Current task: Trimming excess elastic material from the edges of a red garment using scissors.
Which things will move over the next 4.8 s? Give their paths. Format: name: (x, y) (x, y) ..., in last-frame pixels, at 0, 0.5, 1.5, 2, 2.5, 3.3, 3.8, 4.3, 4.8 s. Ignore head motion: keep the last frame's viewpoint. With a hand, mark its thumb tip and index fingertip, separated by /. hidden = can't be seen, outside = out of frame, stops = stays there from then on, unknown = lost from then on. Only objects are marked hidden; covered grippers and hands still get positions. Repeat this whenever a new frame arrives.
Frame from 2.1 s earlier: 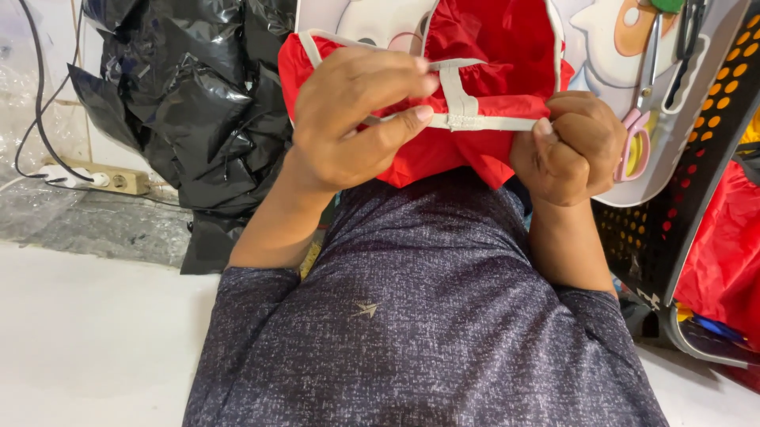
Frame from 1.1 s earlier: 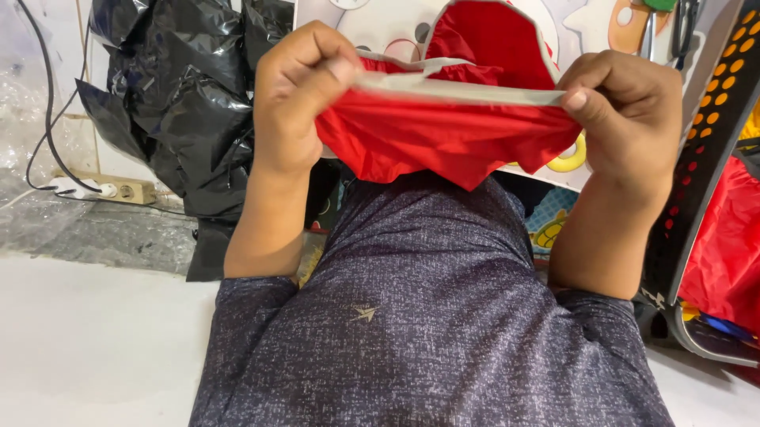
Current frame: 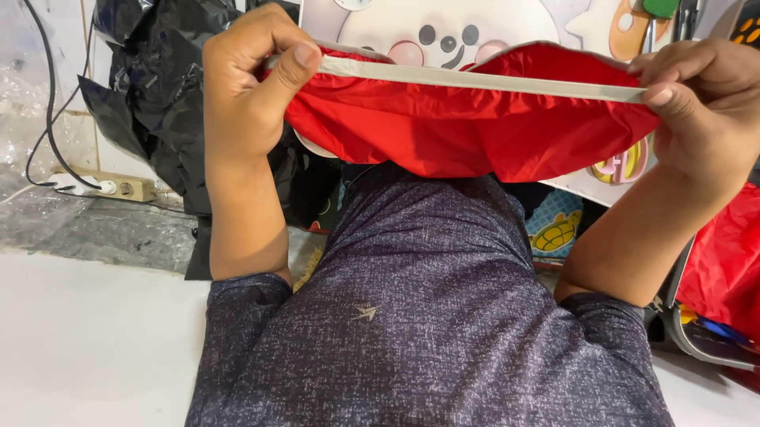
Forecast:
red garment with white elastic trim: (469, 113) (439, 105) (390, 96) (383, 97) (383, 89) (385, 86) (448, 108) (444, 109) (481, 113)
left hand: (321, 51)/(314, 68) (401, 47)/(399, 5) (474, 119)/(469, 118) (454, 121)/(464, 120) (472, 124)/(486, 116) (477, 121)/(491, 110) (423, 87)/(423, 90) (376, 82)/(365, 97) (374, 59)/(374, 55)
right hand: (648, 85)/(660, 83) (577, 99)/(571, 96) (528, 110)/(529, 104) (517, 111)/(522, 104) (520, 112)/(530, 107) (521, 104)/(533, 101) (559, 81)/(569, 93) (618, 86)/(622, 122) (683, 103)/(686, 93)

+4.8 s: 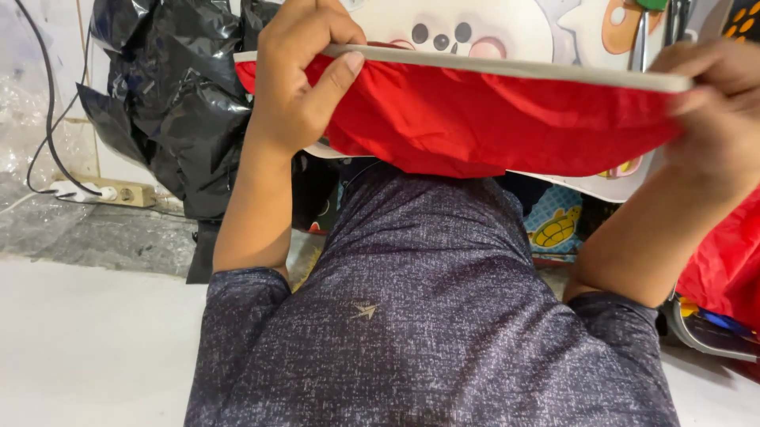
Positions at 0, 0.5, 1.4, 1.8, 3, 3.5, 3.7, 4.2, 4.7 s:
red garment with white elastic trim: (469, 113) (489, 119) (448, 95) (418, 93) (469, 89) (439, 87) (443, 85) (437, 89) (442, 87)
left hand: (360, 62)/(360, 58) (371, 66)/(356, 80) (432, 113)/(425, 116) (404, 120)/(381, 122) (310, 38)/(300, 10) (249, 54)/(241, 64) (229, 50)/(227, 65) (322, 60)/(325, 25) (440, 102)/(435, 110)
right hand: (669, 97)/(671, 87) (745, 106)/(729, 105) (532, 120)/(532, 117) (518, 130)/(523, 118) (670, 85)/(678, 67) (659, 79)/(646, 99) (686, 110)/(668, 114) (541, 91)/(553, 82) (523, 106)/(519, 112)

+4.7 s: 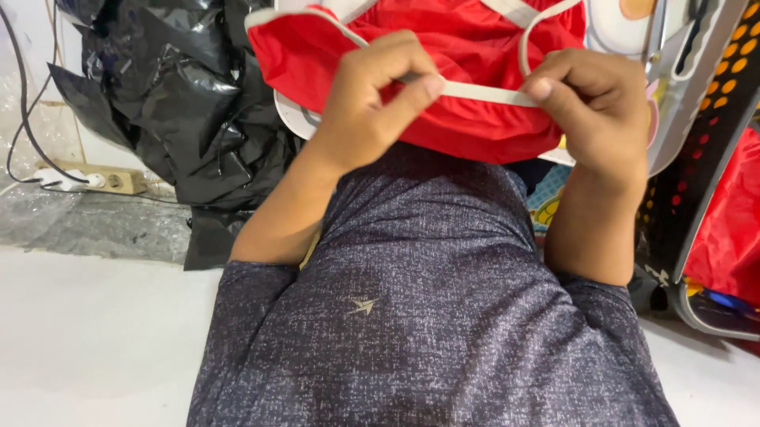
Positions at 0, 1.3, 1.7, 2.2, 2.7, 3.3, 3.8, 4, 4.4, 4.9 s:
red garment with white elastic trim: (445, 69) (399, 85) (388, 69) (439, 93) (383, 71) stops
small black thread snips: (696, 11) hidden hidden hidden hidden (527, 110) (532, 112) (525, 116) (519, 116) (551, 123)
left hand: (442, 86)/(437, 96) (234, 30)/(229, 42) (487, 116)/(480, 99) (463, 77)/(484, 62) (469, 85)/(483, 74) (480, 100)/(491, 80) (491, 127)/(496, 106) (491, 125)/(497, 109) (490, 124)/(492, 112) (489, 126)/(486, 116)
right hand: (533, 90)/(528, 97) (557, 119)/(564, 57) (495, 108)/(501, 65) unknown

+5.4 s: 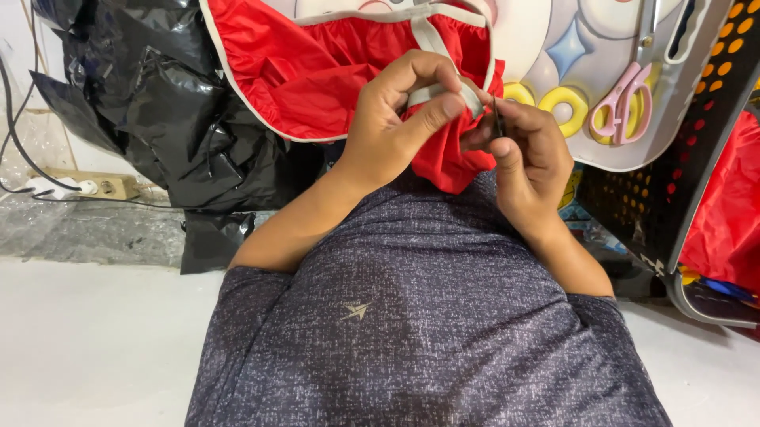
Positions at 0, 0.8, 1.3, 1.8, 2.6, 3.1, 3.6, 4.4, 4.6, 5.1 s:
small black thread snips: (498, 122) (490, 120) (486, 120) (490, 121) (516, 125) (505, 127) (493, 122) (483, 126) (482, 126) (520, 134)
left hand: (461, 109)/(456, 92) (467, 120)/(459, 97) (467, 119)/(460, 99) (465, 118)/(458, 98) (466, 118)/(463, 87) (465, 117)/(454, 94) (469, 124)/(454, 101) (467, 128)/(455, 109) (467, 129)/(455, 110) (455, 116)/(445, 131)
right hand: (494, 145)/(499, 106) (493, 130)/(505, 107) (489, 128)/(502, 109) (487, 132)/(507, 113) (506, 128)/(524, 112) (497, 132)/(517, 113) (492, 128)/(506, 117) (484, 133)/(498, 117) (484, 132)/(498, 118) (507, 137)/(525, 113)

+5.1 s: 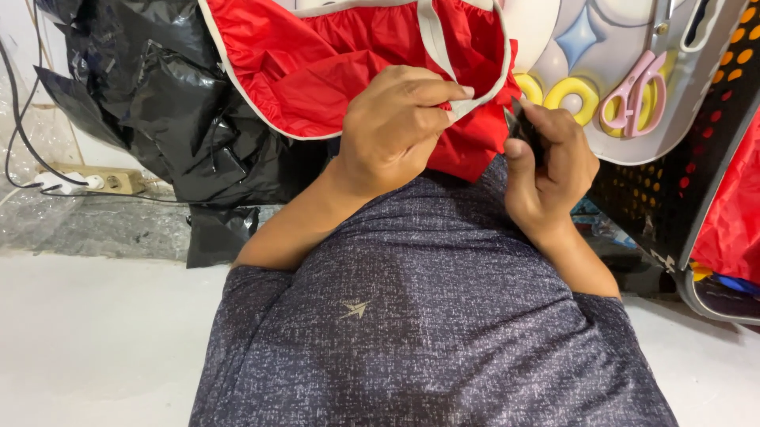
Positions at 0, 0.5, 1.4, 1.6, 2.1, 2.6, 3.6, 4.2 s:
small black thread snips: (522, 128) (490, 132) (498, 132) (484, 131) (525, 131) (515, 127) (485, 124) (493, 127)
left hand: (456, 111)/(445, 126) (458, 123)/(448, 125) (461, 126)/(451, 128) (464, 125)/(454, 127) (445, 111)/(446, 126) (461, 121)/(446, 110) (460, 128)/(450, 113) (456, 129)/(428, 105)
right hand: (509, 132)/(528, 107) (485, 140)/(502, 116) (487, 137)/(510, 116) (486, 134)/(498, 118) (512, 144)/(540, 116) (508, 146)/(523, 108) (483, 133)/(495, 111) (490, 130)/(505, 116)

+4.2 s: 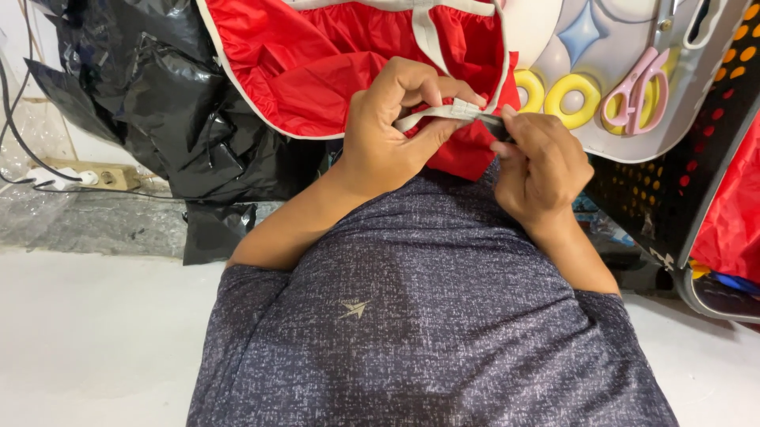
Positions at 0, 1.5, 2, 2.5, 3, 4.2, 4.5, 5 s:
small black thread snips: (496, 126) (483, 128) (480, 129) (484, 129) (482, 125) (489, 119) (475, 131) (559, 122)
left hand: (459, 128)/(431, 103) (454, 102)/(444, 127) (452, 101)/(439, 133) (449, 97)/(437, 131) (449, 100)/(437, 134) (445, 97)/(428, 134) (447, 99)/(429, 133) (447, 105)/(443, 92)
right hand: (492, 128)/(509, 114) (483, 139)/(498, 119) (483, 139)/(495, 120) (482, 142)/(500, 116) (477, 135)/(497, 112) (492, 129)/(502, 108) (479, 140)/(488, 119) (526, 115)/(564, 92)

